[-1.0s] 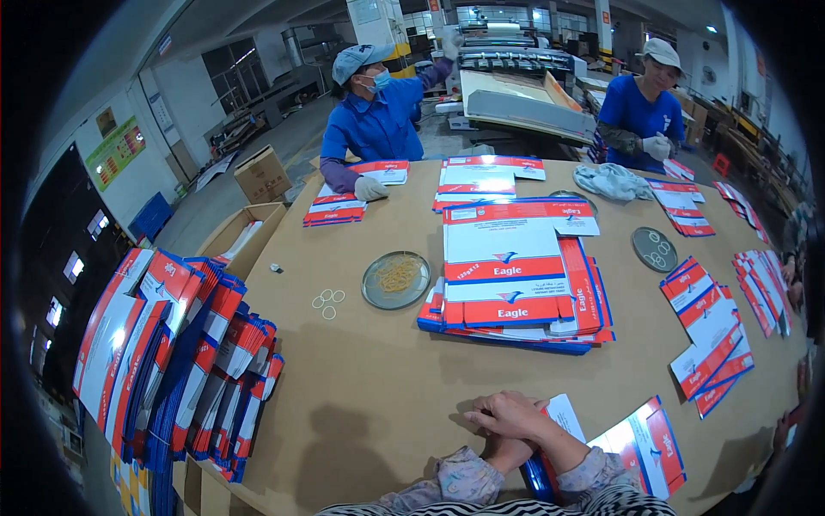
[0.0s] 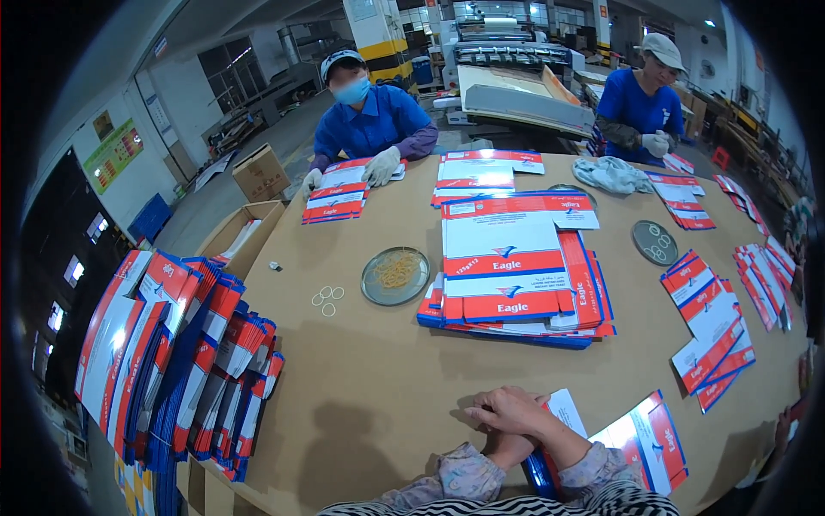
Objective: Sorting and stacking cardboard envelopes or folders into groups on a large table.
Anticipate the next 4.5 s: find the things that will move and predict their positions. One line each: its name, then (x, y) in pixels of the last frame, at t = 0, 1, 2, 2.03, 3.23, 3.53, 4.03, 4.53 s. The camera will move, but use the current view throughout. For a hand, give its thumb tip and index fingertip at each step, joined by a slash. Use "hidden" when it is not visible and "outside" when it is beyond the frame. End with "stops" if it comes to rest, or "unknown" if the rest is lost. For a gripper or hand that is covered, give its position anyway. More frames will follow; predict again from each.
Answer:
stack of red, white and blue Eagle carton blanks: (608, 439) (608, 439) (593, 464) (596, 464) (586, 463) (607, 454) (613, 463) (607, 444)
left hand: (547, 418)/(549, 395) (546, 416)/(545, 396) (528, 414)/(517, 389) (523, 414)/(509, 386) (554, 479)/(547, 451) (577, 489)/(577, 451) (576, 500)/(578, 455) (562, 493)/(563, 476)
right hand: (472, 412)/(483, 414) (471, 412)/(483, 414) (661, 430)/(677, 422) (661, 431)/(676, 423) (663, 445)/(665, 454) (694, 439)/(681, 448) (706, 445)/(684, 431) (687, 449)/(673, 440)

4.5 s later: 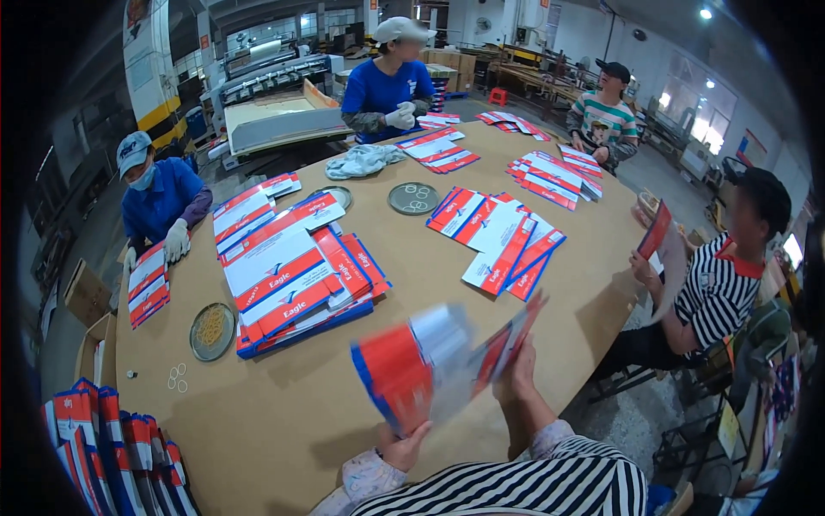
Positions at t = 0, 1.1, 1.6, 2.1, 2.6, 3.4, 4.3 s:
stack of red, white and blue Eagle carton blanks: (445, 368) (469, 366) (464, 361) (471, 365) (453, 356) stops
left hand: (429, 423)/(419, 411) (410, 404)/(419, 384) outside (330, 439)/(294, 401) (283, 490)/(261, 466) (275, 495)/(253, 469) unknown
right hand: (528, 332)/(509, 332) (538, 324)/(543, 335) (535, 324)/(540, 334) (538, 326)/(542, 332) (378, 315)/(379, 309) (327, 371)/(328, 369) (329, 369)/(336, 366)

